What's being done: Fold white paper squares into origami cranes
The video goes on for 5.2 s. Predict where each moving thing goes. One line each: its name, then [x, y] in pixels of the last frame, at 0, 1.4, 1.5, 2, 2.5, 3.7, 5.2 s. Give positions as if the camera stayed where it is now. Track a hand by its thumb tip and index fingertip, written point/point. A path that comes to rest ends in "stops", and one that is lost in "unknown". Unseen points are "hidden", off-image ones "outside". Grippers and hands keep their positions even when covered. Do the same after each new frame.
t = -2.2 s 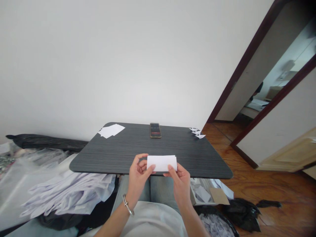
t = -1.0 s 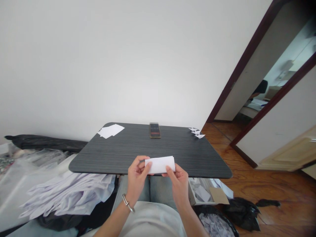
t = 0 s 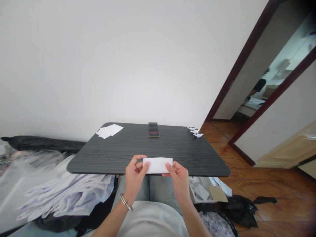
left hand: [150, 162]/[146, 158] [155, 165]/[149, 160] [155, 166]/[149, 158] [155, 168]/[150, 163] [152, 164]/[145, 159] [157, 167]/[156, 169] [155, 167]/[154, 172]
right hand: [167, 163]/[163, 165] [165, 164]/[163, 171] [165, 164]/[163, 170] [166, 165]/[163, 169] [167, 163]/[165, 168] [166, 163]/[164, 169] [159, 166]/[158, 168]

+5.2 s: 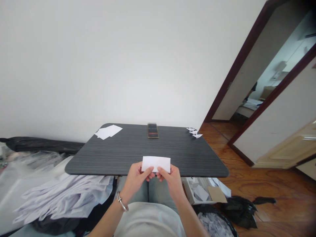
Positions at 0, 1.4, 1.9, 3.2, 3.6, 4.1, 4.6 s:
white paper square: [156, 164] [156, 162] [155, 161] [154, 161] [152, 161] [158, 158] [162, 161]
right hand: [158, 167]/[157, 168] [155, 167]/[154, 171] [156, 166]/[156, 174] [158, 164]/[157, 174] [164, 162]/[159, 173] [170, 160]/[165, 169] [153, 167]/[153, 169]

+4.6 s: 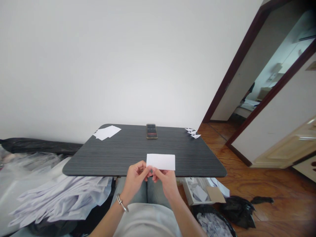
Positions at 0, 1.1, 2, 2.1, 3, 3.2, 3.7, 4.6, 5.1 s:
white paper square: [161, 162] [152, 156] [157, 160] [158, 159] [154, 164] [151, 164] [151, 167] [158, 165] [156, 165]
left hand: [152, 167]/[150, 173] [145, 162]/[142, 169] [147, 166]/[146, 171] [145, 165]/[144, 169] [152, 169]/[152, 172] [150, 166]/[149, 165] [146, 162]/[147, 169] [139, 161]/[141, 154] [143, 166]/[147, 168]
right hand: [152, 168]/[152, 170] [170, 164]/[170, 166] [165, 163]/[162, 170] [166, 163]/[162, 169] [163, 164]/[160, 171] [167, 163]/[159, 166] [159, 167]/[156, 173] [168, 162]/[169, 169] [168, 162]/[168, 170]

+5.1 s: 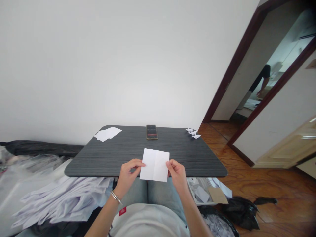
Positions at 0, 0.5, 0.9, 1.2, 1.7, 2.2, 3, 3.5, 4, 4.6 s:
left hand: [141, 166]/[146, 167] [140, 165]/[144, 168] [140, 166]/[143, 168] [139, 166]/[142, 169] [140, 166]/[142, 169] [141, 168]/[145, 169] [143, 169]/[147, 170] [145, 170]/[144, 174] [146, 167]/[141, 171] [147, 165]/[141, 171]
right hand: [166, 162]/[167, 170] [167, 161]/[166, 169] [167, 162]/[166, 169] [168, 162]/[166, 170] [166, 163]/[166, 170] [165, 164]/[165, 171] [162, 172]/[156, 170] [162, 169]/[161, 172] [163, 166]/[163, 172] [163, 165]/[163, 171]

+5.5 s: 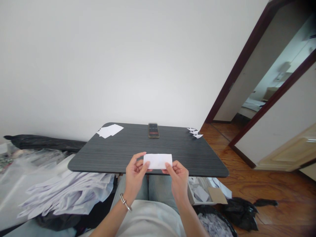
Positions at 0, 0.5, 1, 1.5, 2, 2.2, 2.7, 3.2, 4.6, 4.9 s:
left hand: [150, 163]/[146, 154] [150, 162]/[143, 151] [153, 163]/[145, 152] [155, 164]/[149, 154] [154, 164]/[148, 155] [154, 163]/[147, 154] [154, 162]/[149, 153] [154, 163]/[149, 154] [157, 164]/[151, 155] [156, 164]/[154, 165]
right hand: [166, 162]/[168, 169] [166, 162]/[170, 155] [163, 163]/[166, 158] [163, 163]/[165, 160] [163, 164]/[164, 162] [163, 165]/[163, 163] [163, 164]/[163, 162] [164, 164]/[162, 167] stops

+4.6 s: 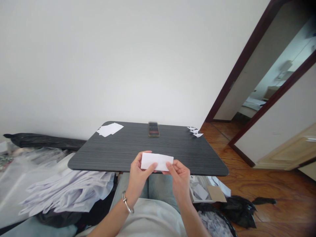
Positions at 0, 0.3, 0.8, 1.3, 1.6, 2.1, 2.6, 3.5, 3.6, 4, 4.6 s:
left hand: [158, 163]/[152, 154] [157, 163]/[154, 164] [157, 164]/[155, 167] [157, 162]/[153, 168] [157, 162]/[153, 167] [158, 163]/[156, 165] [157, 166]/[154, 160] [141, 158]/[140, 155] [146, 160]/[148, 161] [153, 164]/[152, 169] [152, 165]/[151, 170]
right hand: [167, 162]/[165, 165] [167, 163]/[166, 167] [168, 165]/[165, 167] [167, 163]/[165, 165] [165, 164]/[162, 164] [163, 163]/[159, 163] [163, 163]/[160, 163] [165, 160]/[163, 160] [164, 161]/[161, 160] [159, 165]/[156, 168] [156, 167]/[155, 170]

